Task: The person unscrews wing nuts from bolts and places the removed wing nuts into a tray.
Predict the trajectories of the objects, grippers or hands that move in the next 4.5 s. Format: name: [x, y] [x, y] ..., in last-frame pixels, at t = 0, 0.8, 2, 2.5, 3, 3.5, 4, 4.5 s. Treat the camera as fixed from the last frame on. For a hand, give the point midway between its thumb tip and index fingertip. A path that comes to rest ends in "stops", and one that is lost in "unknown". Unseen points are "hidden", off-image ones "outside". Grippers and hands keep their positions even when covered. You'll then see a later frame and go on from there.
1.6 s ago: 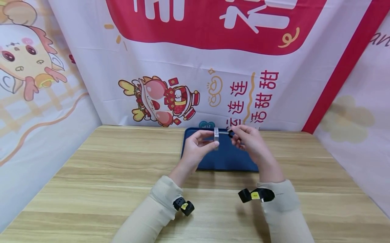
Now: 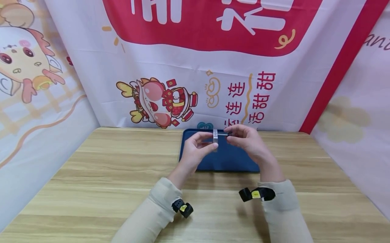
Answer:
right hand: [223, 134] [228, 130] stops

